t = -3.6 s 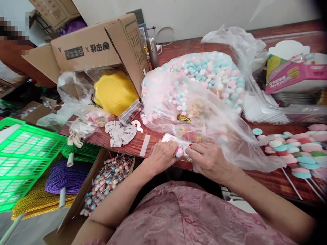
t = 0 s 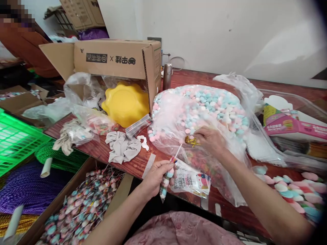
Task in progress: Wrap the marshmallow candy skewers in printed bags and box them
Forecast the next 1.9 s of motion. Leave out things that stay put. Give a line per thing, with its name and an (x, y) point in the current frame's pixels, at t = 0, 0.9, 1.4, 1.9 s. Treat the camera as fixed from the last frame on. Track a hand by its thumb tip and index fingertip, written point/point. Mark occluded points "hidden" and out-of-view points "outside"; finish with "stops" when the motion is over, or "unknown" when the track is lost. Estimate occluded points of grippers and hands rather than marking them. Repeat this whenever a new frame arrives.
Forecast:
marshmallow skewer in printed bag: (166, 181) (171, 170) (180, 173) (173, 176)
gold twist tie: hidden (198, 138) (184, 161) (180, 166)
left hand: (176, 163)/(176, 170) (180, 156)/(177, 160) (183, 165)/(182, 173) (179, 166)/(176, 176)
right hand: (196, 136)/(192, 138) (206, 137)/(201, 140) (185, 166)/(185, 176) (180, 172)/(180, 182)

